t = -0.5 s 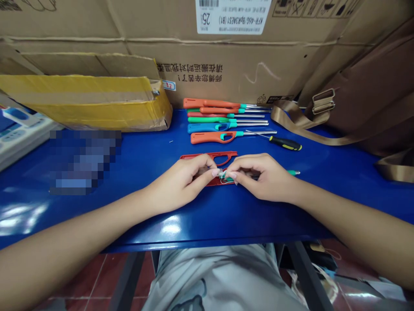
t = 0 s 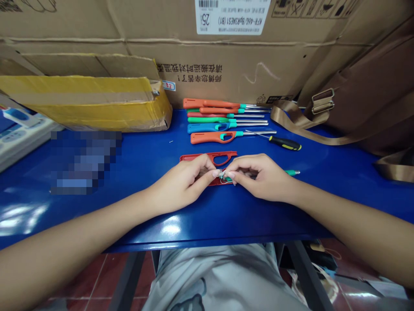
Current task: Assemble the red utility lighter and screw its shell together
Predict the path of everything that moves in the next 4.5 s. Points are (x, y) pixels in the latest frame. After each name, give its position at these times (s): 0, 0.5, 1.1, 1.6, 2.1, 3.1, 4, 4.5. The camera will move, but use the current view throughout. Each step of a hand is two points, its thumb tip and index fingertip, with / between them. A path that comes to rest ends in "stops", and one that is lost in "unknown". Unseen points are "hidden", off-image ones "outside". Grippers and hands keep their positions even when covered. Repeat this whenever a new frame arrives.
left hand: (220, 173)/(215, 178) (221, 170)/(214, 176) (221, 171)/(216, 178) (215, 177)/(209, 183) (210, 181)/(212, 179) (195, 163)/(201, 159) (197, 158)/(197, 158) (199, 147)/(192, 155)
right hand: (228, 175)/(226, 181) (228, 173)/(225, 177) (225, 174)/(226, 180) (227, 183)/(219, 168) (229, 184)/(221, 174) (241, 160)/(227, 161) (242, 181)/(241, 183) (244, 177)/(239, 182)

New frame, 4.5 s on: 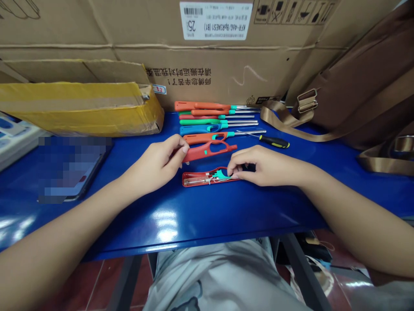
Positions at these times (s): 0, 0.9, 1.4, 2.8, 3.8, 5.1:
red utility lighter body with metal nozzle: (217, 176) (217, 179) (216, 180) (217, 176) (218, 167) (216, 173)
red lighter shell cover: (207, 151) (212, 167) (210, 171) (211, 175) (212, 165) (211, 173)
left hand: (190, 149)/(184, 157) (199, 159)/(191, 171) (206, 180)/(209, 164) (199, 185)/(202, 177) (204, 176)/(203, 169) (209, 185)/(219, 171)
right hand: (236, 176)/(231, 181) (226, 174)/(217, 159) (224, 180)/(218, 167) (221, 183)/(216, 173) (227, 173)/(223, 172) (223, 179)/(212, 170)

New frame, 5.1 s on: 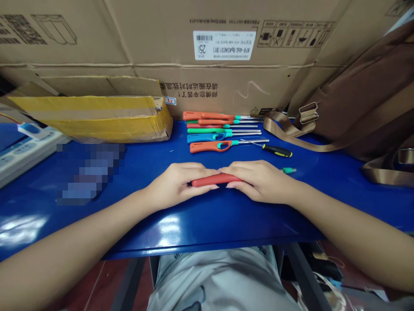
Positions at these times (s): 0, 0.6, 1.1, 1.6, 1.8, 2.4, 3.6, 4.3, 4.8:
red utility lighter body with metal nozzle: (221, 180) (217, 172) (210, 165) (199, 156) (211, 171) (211, 171) (215, 175) (222, 172) (227, 176)
red lighter shell cover: (217, 179) (211, 171) (204, 165) (191, 156) (204, 170) (205, 171) (209, 175) (217, 172) (220, 176)
left hand: (215, 191)/(225, 177) (205, 182)/(212, 173) (198, 173)/(196, 174) (187, 164)/(179, 166) (202, 178)/(188, 183) (210, 179)/(201, 186) (209, 185)/(202, 180) (204, 180)/(213, 172) (204, 181)/(209, 170)
right hand: (229, 185)/(218, 176) (238, 175)/(235, 176) (240, 168)/(238, 161) (247, 156)/(249, 157) (232, 173)/(232, 170) (233, 174)/(232, 174) (234, 178)/(239, 181) (239, 173)/(236, 170) (252, 154)/(246, 144)

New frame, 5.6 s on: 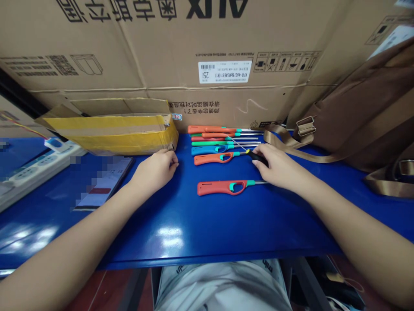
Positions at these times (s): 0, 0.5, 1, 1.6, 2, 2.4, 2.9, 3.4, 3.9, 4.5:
black and yellow screwdriver: (256, 155) (232, 174) (224, 182) (230, 174) (231, 173) (236, 166) (240, 162) (241, 164) (233, 170) (239, 149)
tiny silver screw: (189, 168) (198, 171) (192, 187) (200, 182) (201, 180) (203, 177) (205, 174) (205, 178) hidden hidden
left hand: (176, 164)/(176, 165) (200, 174)/(198, 177) (191, 171)/(198, 171) (201, 183)/(202, 177) (205, 198)/(207, 181) (206, 196)/(204, 179) (210, 178)/(209, 178) (208, 181)/(210, 182) (205, 184)/(207, 185) (212, 202)/(215, 182)
right hand: (255, 161)/(253, 158) (238, 177)/(233, 176) (231, 183)/(228, 178) (235, 173)/(234, 166) (234, 172)/(236, 165) (238, 162)/(242, 156) (245, 155)/(245, 153) (244, 157)/(246, 154) (234, 170)/(231, 150) (240, 126)/(244, 136)

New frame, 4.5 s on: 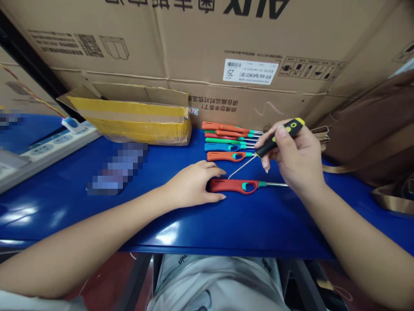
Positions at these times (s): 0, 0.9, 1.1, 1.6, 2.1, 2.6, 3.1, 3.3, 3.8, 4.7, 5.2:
red utility lighter body with metal nozzle: (241, 186) (246, 193) (245, 193) (245, 193) (243, 195) (246, 193) (239, 194) (240, 195) (240, 195) (245, 195) (245, 193)
red lighter shell cover: (234, 186) (241, 194) (241, 194) (241, 194) (240, 195) (242, 193) (237, 194) (238, 195) (239, 195) (242, 195) (243, 194)
black and yellow screwdriver: (267, 148) (257, 167) (256, 167) (255, 172) (246, 167) (245, 164) (248, 172) (248, 171) (255, 178) stops
left hand: (224, 198)/(227, 178) (231, 210)/(232, 193) (231, 210)/(232, 193) (231, 209)/(231, 194) (231, 210)/(232, 194) (232, 211)/(229, 196) (232, 210)/(231, 194) stops
right hand: (274, 126)/(270, 136) (254, 159)/(257, 159) (252, 160)/(255, 160) (248, 166)/(250, 164) (229, 174)/(229, 142) (235, 173)/(235, 149) (237, 180)/(243, 148) (241, 176)/(244, 154) (247, 179)/(245, 159) (265, 181)/(245, 166) (258, 176)/(244, 160)

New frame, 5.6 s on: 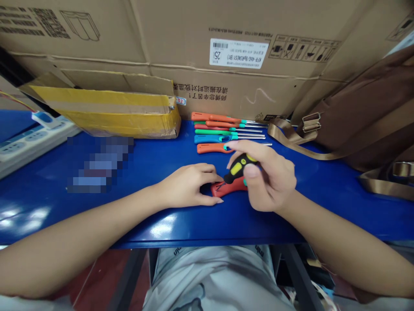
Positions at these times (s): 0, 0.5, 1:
right hand: (243, 167)/(228, 147) (236, 164)/(228, 155) (232, 167)/(231, 159)

